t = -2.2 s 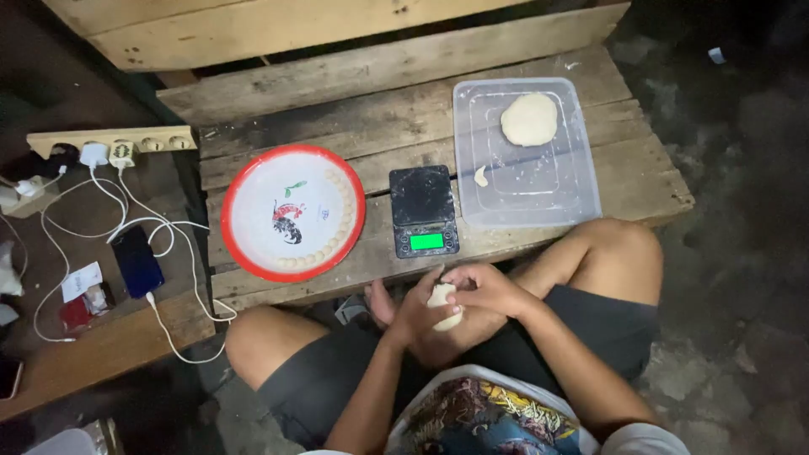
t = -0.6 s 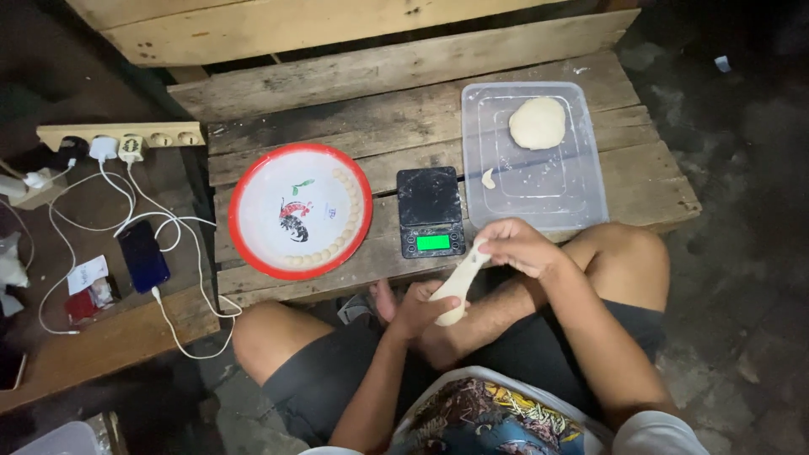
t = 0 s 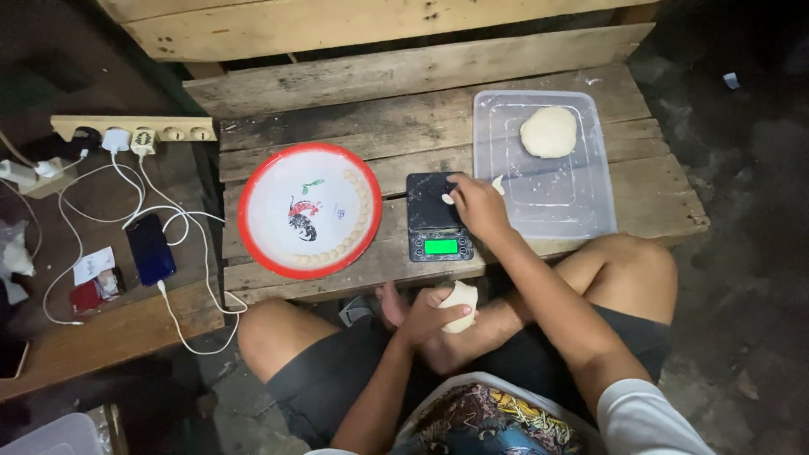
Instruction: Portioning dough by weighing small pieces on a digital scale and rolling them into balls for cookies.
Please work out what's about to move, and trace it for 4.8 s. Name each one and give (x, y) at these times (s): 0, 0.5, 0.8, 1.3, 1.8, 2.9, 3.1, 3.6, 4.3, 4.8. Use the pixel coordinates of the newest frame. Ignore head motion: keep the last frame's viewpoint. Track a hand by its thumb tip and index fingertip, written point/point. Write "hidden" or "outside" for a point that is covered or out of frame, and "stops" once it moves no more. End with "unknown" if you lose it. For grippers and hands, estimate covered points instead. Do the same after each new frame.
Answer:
hand-sized dough lump: (459, 307) (460, 310) (463, 315) (454, 303) (455, 306) (459, 307) (457, 306) (457, 300) (448, 292) (459, 299)
small dough piece: (449, 198) (442, 208) (442, 208) (442, 208) (438, 209) (520, 196) stops
small dough piece: hidden hidden hidden hidden hidden hidden hidden hidden (503, 216) (441, 200)
left hand: (474, 310)/(464, 310) (469, 296)/(472, 300) (450, 286)/(466, 292) (456, 288)/(459, 282) (459, 289)/(463, 284) (458, 289)/(462, 277) (457, 286)/(458, 279) (463, 289)/(456, 280) (449, 283)/(442, 280) (468, 292)/(461, 287)
right hand: (453, 194)/(449, 180) (466, 278)/(454, 268) (474, 294)/(477, 287) (478, 266)/(476, 266) (441, 213)/(442, 201) (468, 286)/(460, 272) (464, 296)/(461, 280) (465, 295)/(460, 282) (501, 216)/(497, 209) (442, 202)/(447, 200)

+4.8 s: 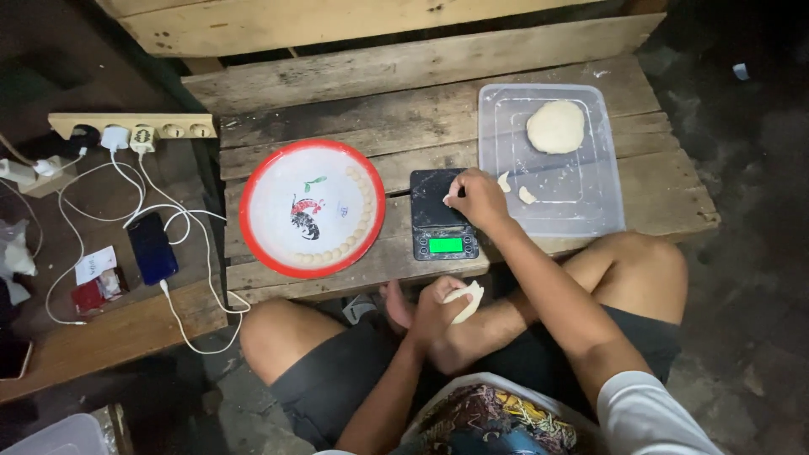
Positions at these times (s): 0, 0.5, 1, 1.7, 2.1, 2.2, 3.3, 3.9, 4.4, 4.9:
hand-sized dough lump: (465, 301) (466, 301) (466, 302) (457, 301) (453, 295) (449, 293) (454, 297) (455, 300) (456, 303) (451, 297)
left hand: (474, 294)/(467, 289) (474, 296)/(470, 290) (470, 294)/(466, 286) (470, 293)/(461, 278) (460, 287)/(453, 279) (455, 284)/(446, 277) (451, 282)/(456, 272) (464, 285)/(456, 274) (468, 293)/(460, 285) (458, 284)/(450, 280)
right hand: (448, 202)/(454, 200) (450, 200)/(459, 194) (474, 216)/(471, 213) (473, 296)/(466, 294) (493, 276)/(492, 278) (511, 261)/(508, 261) (471, 278)/(477, 285) (463, 294)/(457, 278) (470, 293)/(462, 292) (486, 247)/(482, 248)

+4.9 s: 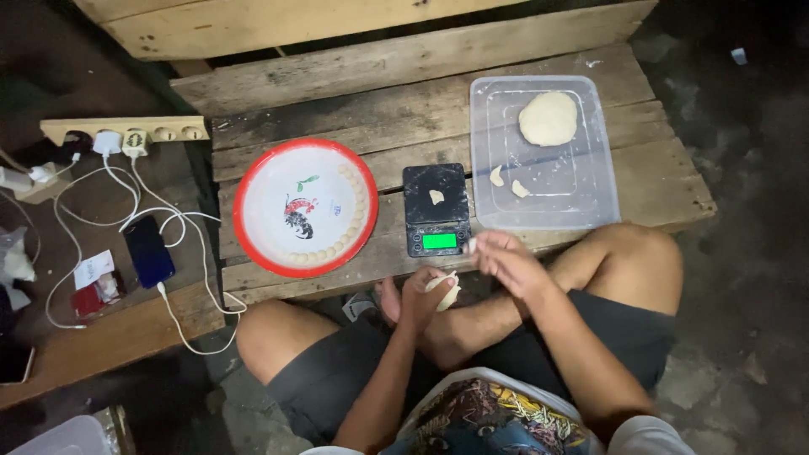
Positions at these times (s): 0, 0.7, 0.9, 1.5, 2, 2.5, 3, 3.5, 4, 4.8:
hand-sized dough lump: (445, 291) (449, 293) (446, 294) (450, 296) (453, 295) (456, 297) (456, 299) (453, 299) (454, 296) (457, 303)
small dough piece: (436, 197) (436, 197) (436, 197) (436, 197) (435, 197) (437, 198) (446, 205) (512, 199) (497, 199) (497, 199)
right hand: (476, 240)/(473, 241) (456, 234)/(461, 226) (459, 292)/(454, 277) (483, 219)/(480, 215) (443, 191)/(442, 184) (438, 200)/(441, 194) (444, 215)/(444, 204) (509, 207)/(523, 201) (510, 195)/(517, 190) (454, 288)/(456, 284)

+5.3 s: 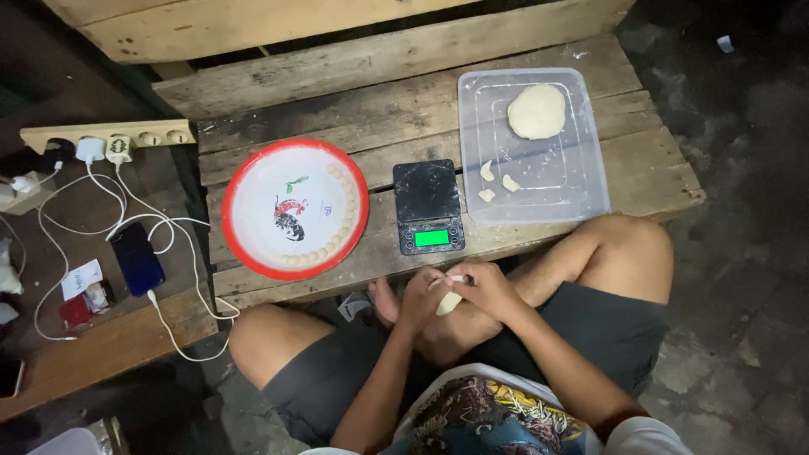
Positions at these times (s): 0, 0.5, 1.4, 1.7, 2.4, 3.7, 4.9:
small dough piece: hidden hidden hidden (430, 197) (429, 197) (459, 199) (521, 201)
left hand: (450, 280)/(446, 278) (450, 281)/(443, 277) (446, 275)/(438, 274) (441, 273)/(435, 274) (454, 283)/(437, 267) (460, 280)/(448, 266) (454, 275)/(436, 261)
right hand: (450, 289)/(448, 277) (464, 283)/(461, 277) (427, 197)/(430, 197) (432, 198)/(443, 197) (458, 284)/(456, 280) (451, 206)/(454, 196) (459, 284)/(458, 283)

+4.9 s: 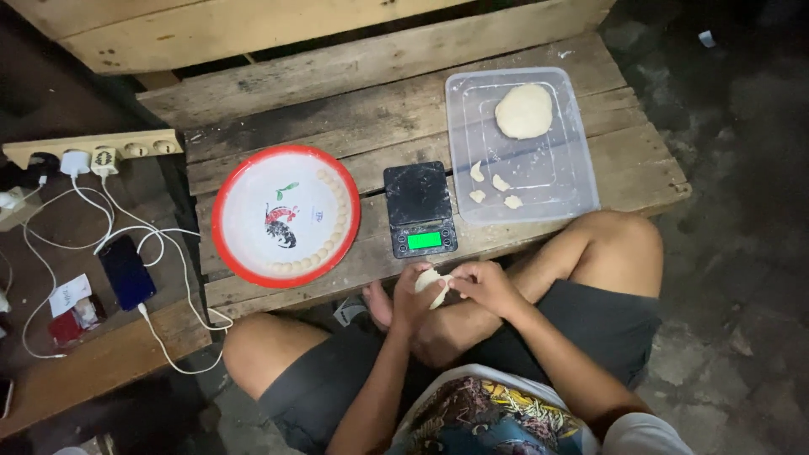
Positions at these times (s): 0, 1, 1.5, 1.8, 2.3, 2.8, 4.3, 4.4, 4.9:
left hand: (447, 277)/(430, 263) (450, 281)/(434, 266) (437, 273)/(430, 262) (419, 267)/(418, 256) (435, 279)/(415, 261) (437, 278)/(419, 271) (454, 294)/(450, 284) (454, 293)/(450, 283) (442, 282)/(438, 260)
right hand: (453, 286)/(452, 285) (518, 207)/(520, 206) (486, 233)/(490, 229) (441, 293)/(442, 270) (432, 298)/(432, 286) (432, 303)/(433, 300) (431, 204)/(440, 197) (427, 202)/(432, 198) (449, 236)/(450, 240)

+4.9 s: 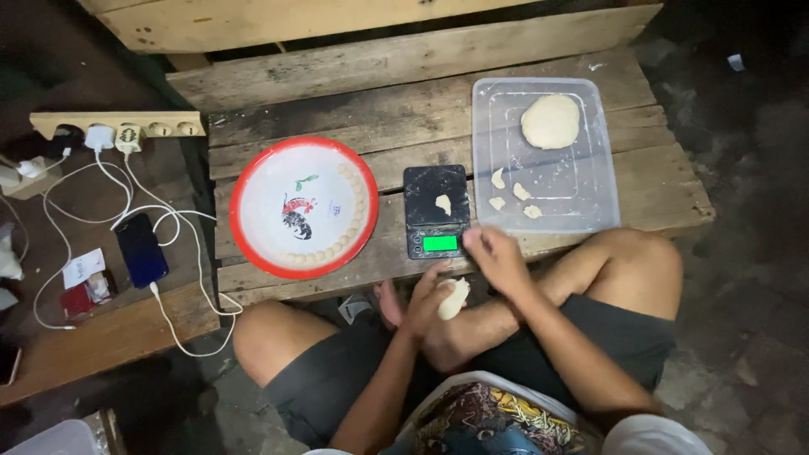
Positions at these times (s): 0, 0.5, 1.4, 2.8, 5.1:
hand-sized dough lump: (453, 298) (445, 302) (444, 284) (482, 309) (482, 301)
left hand: (456, 284)/(452, 262) (450, 280)/(450, 267) (444, 278)/(444, 269) (484, 319)/(480, 267) (478, 306)/(476, 270)
right hand: (466, 238)/(466, 243) (456, 291)/(454, 285) (445, 306)/(440, 288) (489, 306)/(492, 248) (495, 297)/(483, 255)

